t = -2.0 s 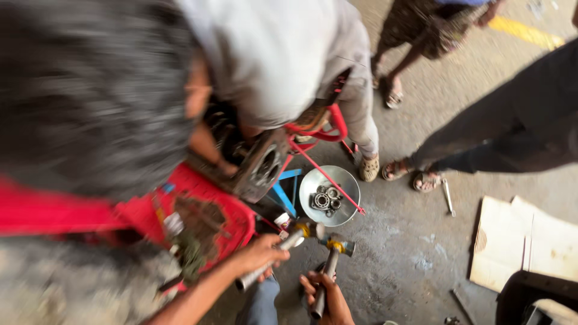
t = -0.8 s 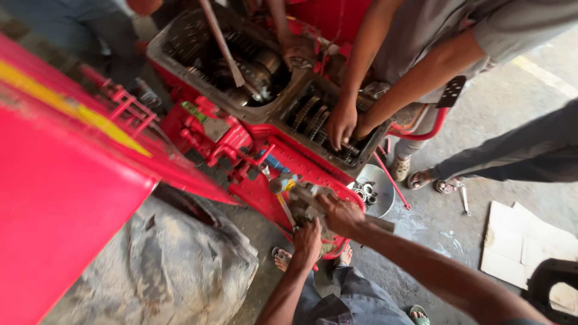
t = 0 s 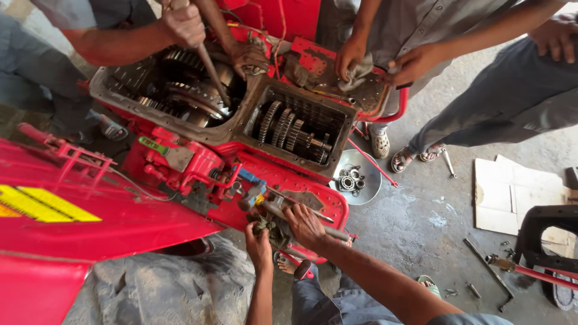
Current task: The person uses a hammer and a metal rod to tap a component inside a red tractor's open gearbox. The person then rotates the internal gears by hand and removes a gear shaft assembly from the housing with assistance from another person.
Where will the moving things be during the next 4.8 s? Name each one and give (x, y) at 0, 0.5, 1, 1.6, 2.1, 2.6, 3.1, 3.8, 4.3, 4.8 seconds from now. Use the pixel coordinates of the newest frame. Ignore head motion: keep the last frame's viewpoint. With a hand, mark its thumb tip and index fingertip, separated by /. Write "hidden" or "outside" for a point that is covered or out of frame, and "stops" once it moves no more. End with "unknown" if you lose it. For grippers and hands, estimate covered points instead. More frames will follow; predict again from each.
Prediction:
metal-handled hammer with yellow collar: (294, 219) (261, 217) (285, 226) (309, 320) outside outside stops
metal-handled hammer with yellow collar: (269, 200) (267, 210) (272, 200) (304, 254) (305, 305) (257, 320) stops
dirty olive-green rag: (272, 229) (275, 232) (272, 228) outside outside outside outside (281, 170) hidden hidden
left hand: (264, 227)/(258, 221) (256, 232)/(253, 228) (293, 210)/(285, 225) outside/(311, 319) outside outside outside (283, 170)/(274, 162) (297, 151)/(293, 147) (281, 219)/(278, 217)
right hand: (291, 223)/(284, 207) (290, 223)/(285, 213) (293, 211)/(292, 201) (335, 296)/(331, 291) outside outside outside (300, 139)/(301, 136) (312, 143)/(312, 142) (233, 204)/(230, 202)

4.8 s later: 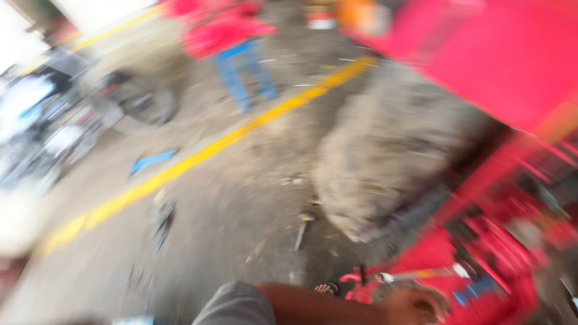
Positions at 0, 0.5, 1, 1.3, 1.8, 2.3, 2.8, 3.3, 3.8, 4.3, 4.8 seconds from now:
dirty olive-green rag: hidden hidden (324, 280) outside outside outside outside outside stops
left hand: (429, 316)/(434, 316) (370, 324)/(373, 301) (326, 264)/(333, 256) outside outside outside outside outside stops
right hand: (462, 281)/(463, 280) (368, 264)/(355, 256) outside outside outside outside outside outside outside outside outside

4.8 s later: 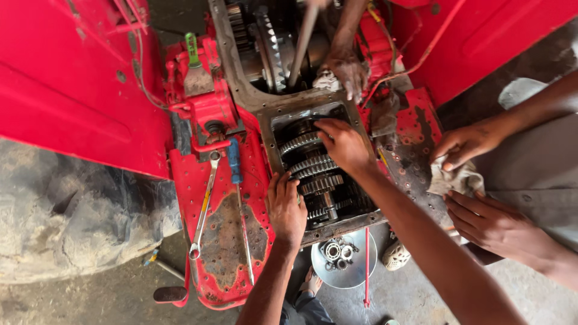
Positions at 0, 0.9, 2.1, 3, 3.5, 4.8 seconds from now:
left hand: (298, 195)/(296, 180) (298, 194)/(290, 170) (297, 190)/(289, 169) (293, 188)/(282, 166) (294, 191)/(286, 170) (302, 201)/(299, 182)
right hand: (321, 135)/(319, 125) (359, 185)/(359, 174) (356, 184)/(354, 174) (350, 186)/(347, 183) (350, 188)/(348, 184) (357, 196)/(356, 190)

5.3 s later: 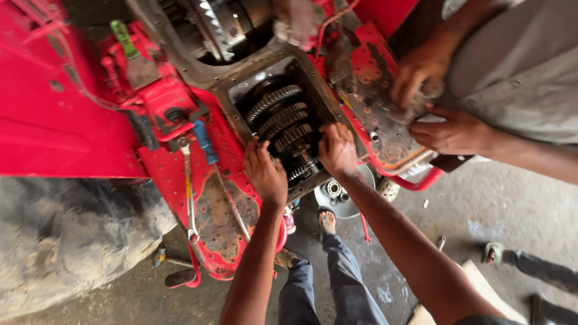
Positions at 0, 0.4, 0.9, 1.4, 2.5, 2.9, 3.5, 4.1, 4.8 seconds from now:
left hand: (277, 159)/(266, 141) (276, 160)/(267, 143) (275, 157)/(264, 140) (267, 157)/(255, 140) (277, 161)/(276, 148) stops
right hand: (325, 139)/(323, 130) (325, 141)/(323, 132) (322, 138)/(320, 129) (313, 140)/(310, 142) (311, 146)/(310, 147) (313, 145)/(311, 146) (314, 144)/(312, 145) (314, 144)/(312, 145) (291, 133)/(285, 129)

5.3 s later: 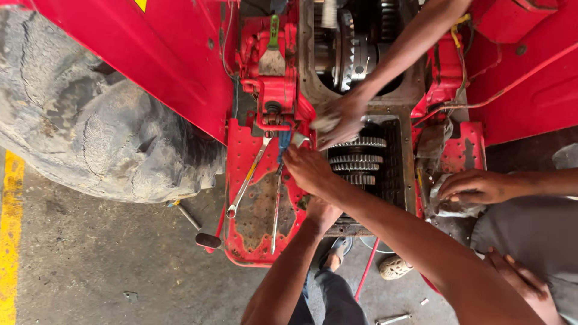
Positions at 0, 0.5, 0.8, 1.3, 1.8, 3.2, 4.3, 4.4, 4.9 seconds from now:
dirty olive-green rag: hidden hidden hidden hidden (332, 202) hidden (309, 204) stops
steel gear shaft assembly: (356, 162) (356, 162) (356, 162) (356, 162) (356, 162) (356, 162) (350, 181) stops
short dark metal pin: (299, 141) (336, 194) (360, 229) (404, 293) (399, 280) hidden hidden hidden hidden
left hand: (347, 193)/(347, 185) (350, 203)/(347, 188) (343, 199)/(341, 186) (337, 203)/(342, 193) (335, 201)/(344, 195) (338, 201)/(344, 188) (341, 210)/(340, 210) (342, 212)/(340, 214) (347, 206)/(345, 201)
right hand: (296, 166)/(290, 153) (295, 165)/(295, 156) (295, 161)/(296, 151) (411, 303)/(405, 289) (405, 280)/(411, 276) (391, 196)/(388, 191) (363, 218)/(369, 208) (364, 218)/(370, 209) (368, 201)/(377, 197)

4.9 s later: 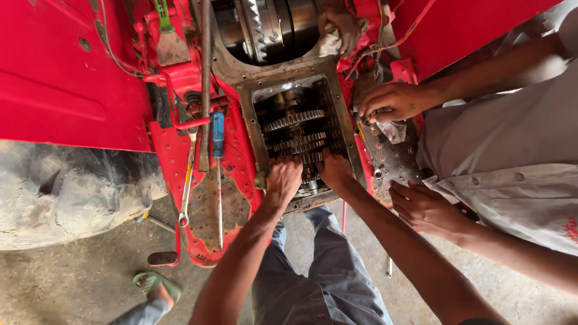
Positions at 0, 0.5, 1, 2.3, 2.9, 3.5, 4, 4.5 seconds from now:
dirty olive-green rag: (261, 181) (264, 181) (285, 174) (298, 165) (297, 164) (287, 170) (254, 190) (243, 219)
left hand: (298, 171)/(296, 166) (302, 178)/(310, 172) (312, 182)/(319, 179) (320, 184)/(321, 184) (318, 183)/(319, 184) (312, 190)/(312, 191) (268, 167)/(267, 161) (256, 195)/(255, 189)
right hand: (317, 160)/(324, 153) (309, 132)/(308, 113) (297, 128)/(286, 117) (301, 128)/(290, 116) (301, 131)/(289, 119) (307, 130)/(300, 115) (296, 184)/(311, 178) (307, 198)/(318, 183)

